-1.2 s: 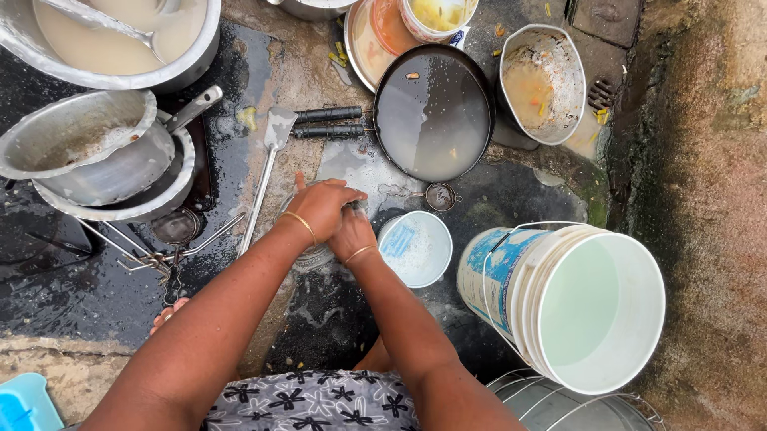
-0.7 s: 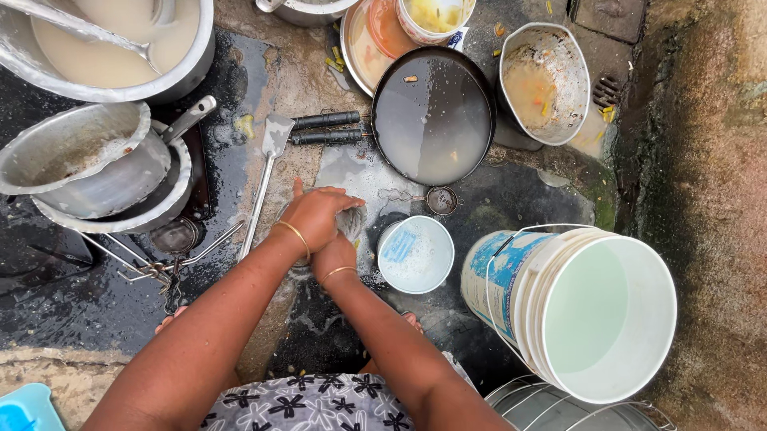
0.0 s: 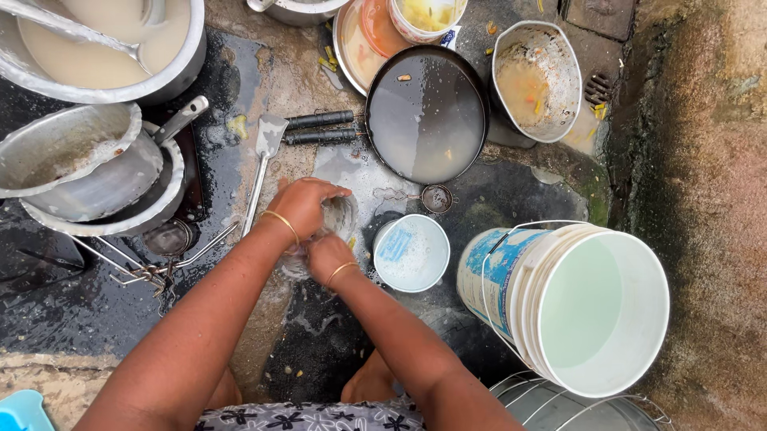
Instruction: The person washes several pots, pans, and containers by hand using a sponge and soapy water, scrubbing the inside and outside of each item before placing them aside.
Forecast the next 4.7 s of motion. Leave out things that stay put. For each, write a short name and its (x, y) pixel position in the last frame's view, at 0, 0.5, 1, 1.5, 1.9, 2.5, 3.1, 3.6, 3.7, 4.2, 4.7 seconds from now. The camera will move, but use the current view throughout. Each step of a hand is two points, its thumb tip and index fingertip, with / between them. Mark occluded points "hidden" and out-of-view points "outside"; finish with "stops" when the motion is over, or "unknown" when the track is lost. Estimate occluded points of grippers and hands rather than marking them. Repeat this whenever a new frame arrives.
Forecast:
right hand: (300, 236)/(309, 227) (298, 265)/(292, 247) (315, 255)/(303, 234) (306, 254)/(301, 233) (312, 238)/(311, 217) (301, 255)/(299, 247) (297, 250)/(300, 230) (313, 261)/(309, 241) (319, 245)/(319, 229) (293, 264)/(293, 242) (270, 281)/(269, 251)

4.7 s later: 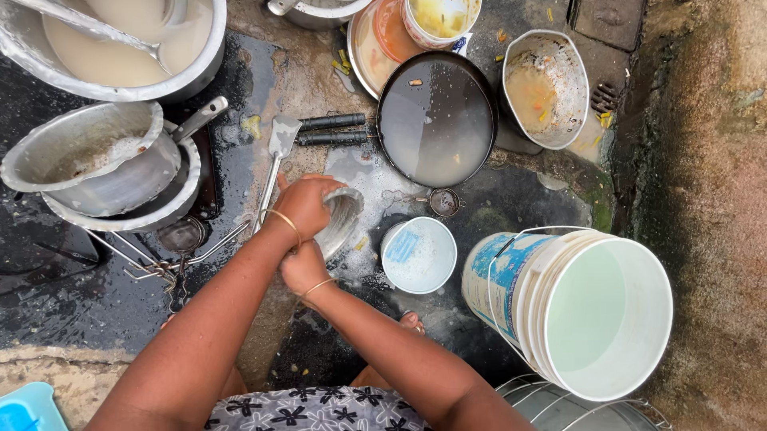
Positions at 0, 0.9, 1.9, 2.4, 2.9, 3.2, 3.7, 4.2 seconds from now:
small steel bowl: (328, 224) (306, 230) (304, 235) (309, 232) (302, 237) (308, 233) (312, 237) (317, 235)
red scrubbing sponge: hidden hidden (314, 218) (299, 233) (283, 246) (270, 257) (327, 243) (384, 230)
left hand: (322, 204)/(343, 187) (324, 223)/(346, 209) (315, 196)/(318, 184) (316, 194)/(319, 184) (309, 189)/(310, 180) (313, 195)/(318, 184) (320, 199)/(325, 190) (328, 200)/(330, 193)
right hand: (274, 273)/(273, 244) (308, 269)/(298, 239) (315, 237)/(312, 225) (297, 205)/(299, 206) (278, 220)/(285, 210) (272, 231)/(278, 224) (302, 229)/(309, 219) (390, 221)/(384, 226)

